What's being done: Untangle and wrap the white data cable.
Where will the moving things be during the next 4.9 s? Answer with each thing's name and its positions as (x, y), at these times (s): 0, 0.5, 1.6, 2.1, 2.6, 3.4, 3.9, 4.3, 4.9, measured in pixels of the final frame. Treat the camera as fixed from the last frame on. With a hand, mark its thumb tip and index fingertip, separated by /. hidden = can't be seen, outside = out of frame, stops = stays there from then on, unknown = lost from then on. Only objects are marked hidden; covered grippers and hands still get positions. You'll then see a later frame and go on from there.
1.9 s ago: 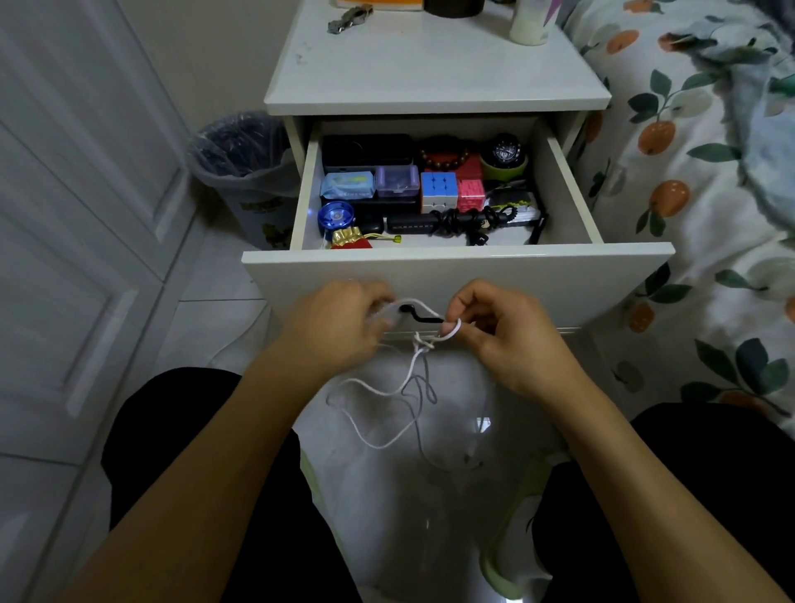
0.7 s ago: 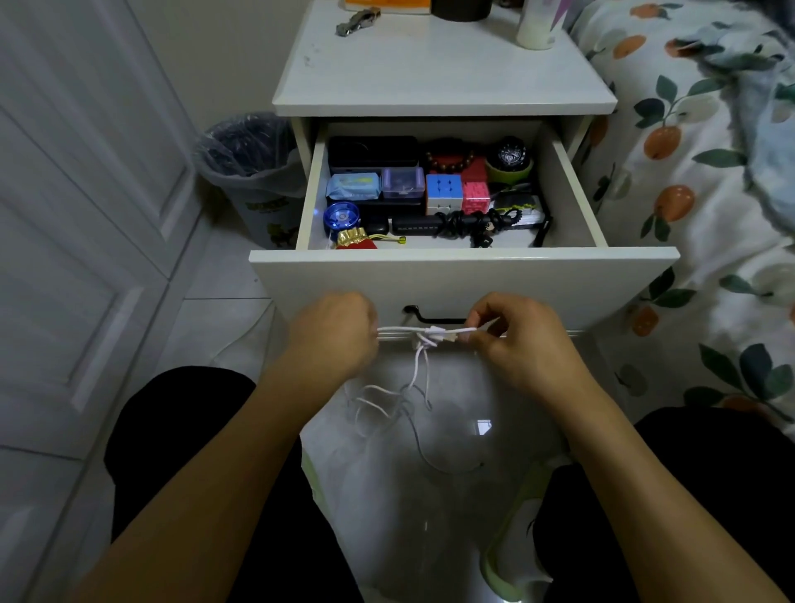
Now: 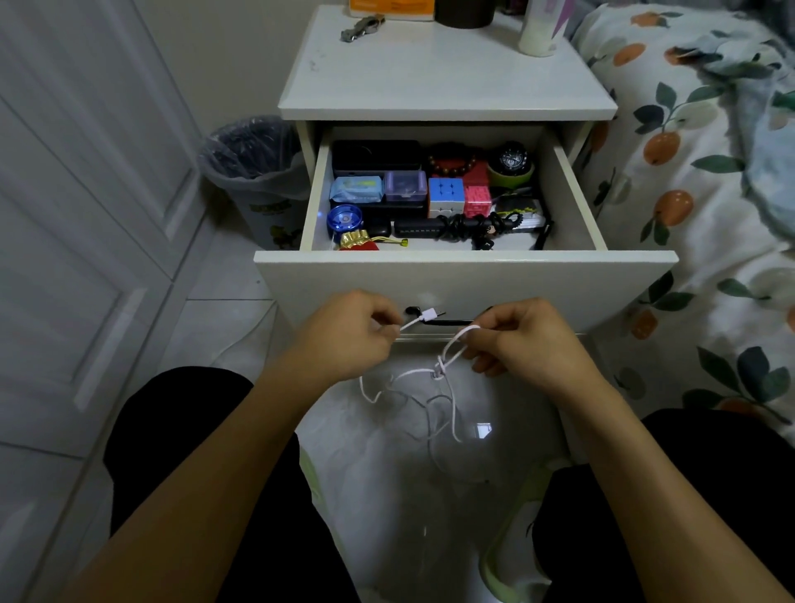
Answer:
white data cable: (440, 369) (436, 337) (447, 328) (455, 318) (434, 313) (430, 321) stops
left hand: (397, 325)/(406, 321) (419, 320)/(431, 325) (443, 316)/(463, 309) (441, 293)/(462, 308) (417, 297)/(430, 318) (420, 305)/(427, 322) (413, 296)/(426, 320) (419, 305)/(428, 324) (409, 303)/(418, 319)
right hand: (463, 333)/(460, 343) (486, 332)/(462, 304) (459, 316)/(463, 307) (471, 299)/(472, 285) (466, 301)/(458, 292) (453, 329)/(444, 284) (457, 314)/(457, 312) (437, 327)/(437, 328) (512, 305)/(514, 314)

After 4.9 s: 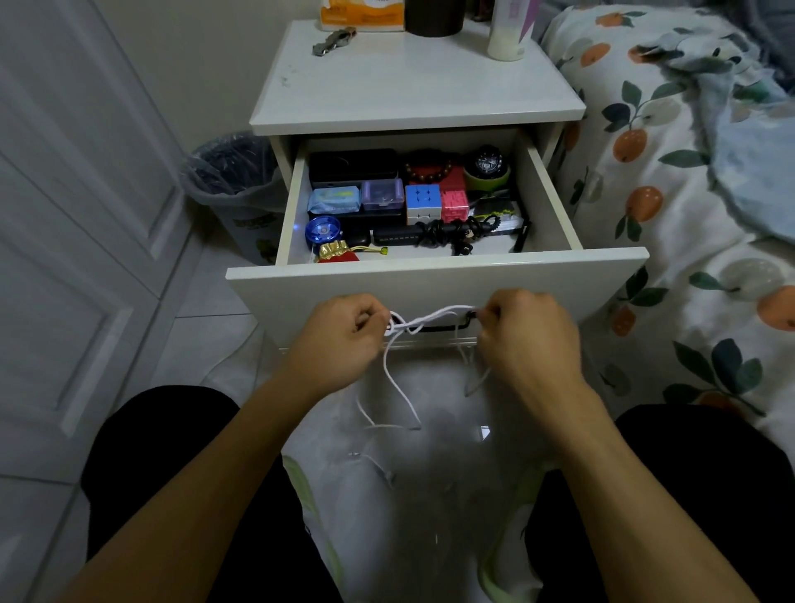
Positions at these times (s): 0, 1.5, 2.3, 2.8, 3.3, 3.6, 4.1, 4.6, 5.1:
white data cable: (402, 327) (409, 327) (400, 324) (403, 323) (402, 329) (399, 333) (400, 324) (399, 329) (386, 321)
left hand: (384, 312)/(393, 328) (391, 316)/(401, 334) (380, 307)/(393, 321) (381, 306)/(395, 323) (381, 312)/(392, 329) (387, 314)/(399, 330) (377, 306)/(390, 322) (385, 312)/(394, 326) (350, 305)/(352, 316)
right hand: (486, 309)/(490, 317) (451, 313)/(452, 316) (449, 297)/(448, 325) (432, 312)/(434, 321) (449, 297)/(450, 317) (415, 329)/(420, 331) (443, 326)/(444, 319) (412, 335)/(417, 330) (464, 312)/(453, 321)

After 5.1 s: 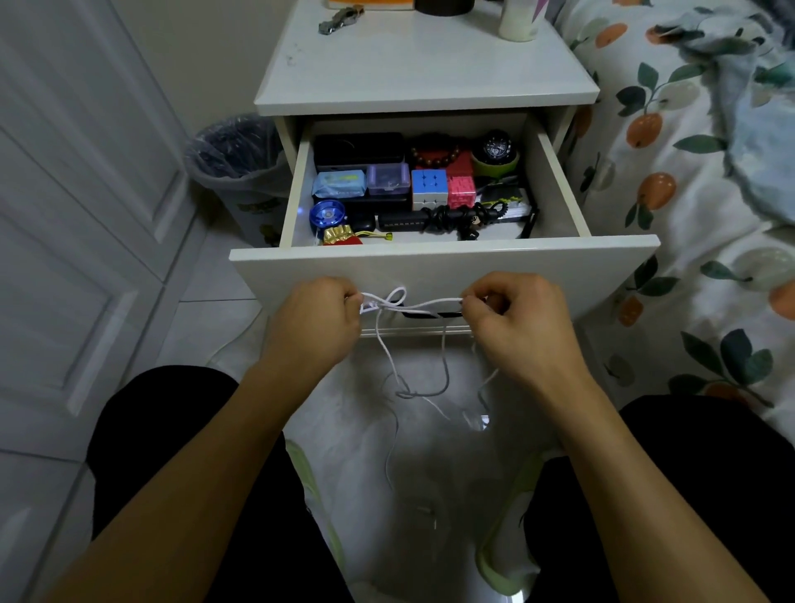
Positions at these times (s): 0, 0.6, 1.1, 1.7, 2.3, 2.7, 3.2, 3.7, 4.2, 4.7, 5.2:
white data cable: (390, 306) (402, 315) (410, 301) (411, 312) (407, 323) (414, 324) (420, 318) (421, 322) (415, 310) (429, 323) (418, 324)
left hand: (354, 290)/(356, 301) (396, 297)/(408, 308) (402, 305)/(412, 284) (410, 318)/(429, 298) (400, 329)/(411, 317) (411, 315)/(416, 310) (411, 307)/(433, 294) (403, 309)/(416, 267) (357, 257)/(361, 256) (411, 312)/(421, 321) (402, 308)/(416, 305)
right hand: (470, 298)/(458, 307) (441, 313)/(439, 268) (434, 302)/(425, 310) (424, 311)/(419, 318) (409, 314)/(416, 322) (423, 302)/(430, 312) (435, 292)/(441, 305) (435, 292)/(441, 305) (443, 289)/(445, 302) (446, 289)/(447, 298) (430, 295)/(434, 303)

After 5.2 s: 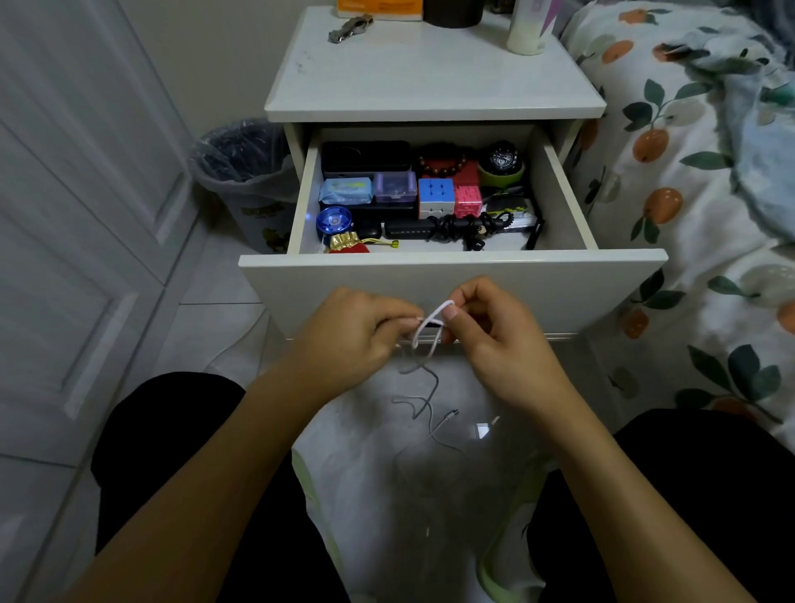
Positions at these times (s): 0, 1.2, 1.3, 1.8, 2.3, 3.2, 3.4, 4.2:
white data cable: (429, 333) (415, 328) (423, 329) (423, 327) (425, 326) (433, 349) (430, 362) (428, 326)
left hand: (412, 317)/(426, 314) (382, 322)/(384, 328) (360, 325)/(362, 328) (350, 317)/(364, 315) (361, 316)/(370, 298) (366, 347)/(383, 326) (442, 333)/(447, 333) (370, 305)/(361, 319)
right hand: (441, 304)/(444, 313) (455, 310)/(456, 322) (473, 299)/(470, 310) (466, 302)/(466, 313) (461, 301)/(462, 309) (469, 298)/(467, 309) (447, 309)/(447, 315) (467, 344)/(483, 362)

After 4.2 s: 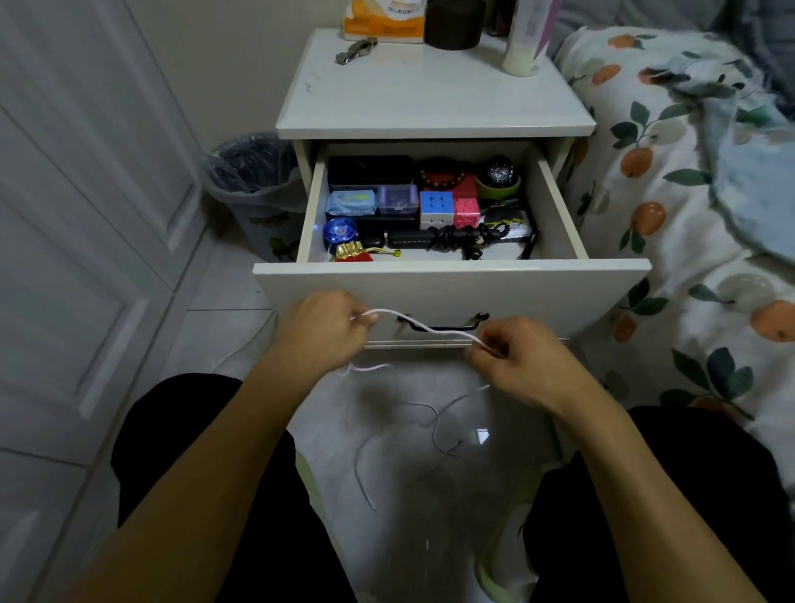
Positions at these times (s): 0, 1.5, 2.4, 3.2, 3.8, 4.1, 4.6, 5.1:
white data cable: (429, 329) (438, 339) (443, 291) (399, 348) (427, 382) (417, 392) (425, 393) (421, 358)
left hand: (374, 310)/(366, 323) (414, 336)/(413, 345) (431, 280)/(430, 305) (379, 262)/(376, 282) (415, 318)/(426, 336) (415, 308)/(428, 323) (429, 307)/(420, 335) (416, 275)/(412, 300)
right hand: (464, 346)/(479, 363) (451, 341)/(456, 354) (455, 304)/(450, 324) (444, 331)/(445, 350) (455, 323)/(443, 314) (446, 332)/(426, 325) (455, 315)/(443, 332) (469, 309)/(441, 317)

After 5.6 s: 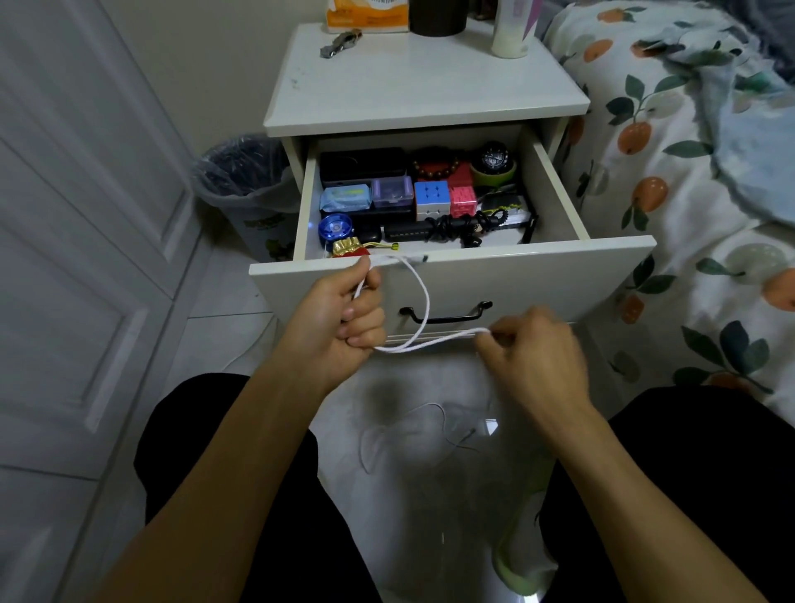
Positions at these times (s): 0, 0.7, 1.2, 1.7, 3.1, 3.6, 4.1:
white data cable: (410, 344) (430, 379) (441, 388) (430, 377) (420, 372) (428, 320) (419, 330)
left hand: (369, 260)/(377, 282) (431, 303)/(428, 340) (449, 306)/(448, 318) (441, 320)/(455, 344) (435, 314)/(444, 346) (416, 281)/(433, 292) (390, 260)/(416, 274)
right hand: (478, 330)/(484, 339) (455, 327)/(452, 310) (466, 319)/(452, 311) (472, 314)/(461, 303) (481, 316)/(464, 300) (452, 319)/(429, 323) (457, 354)/(463, 374)

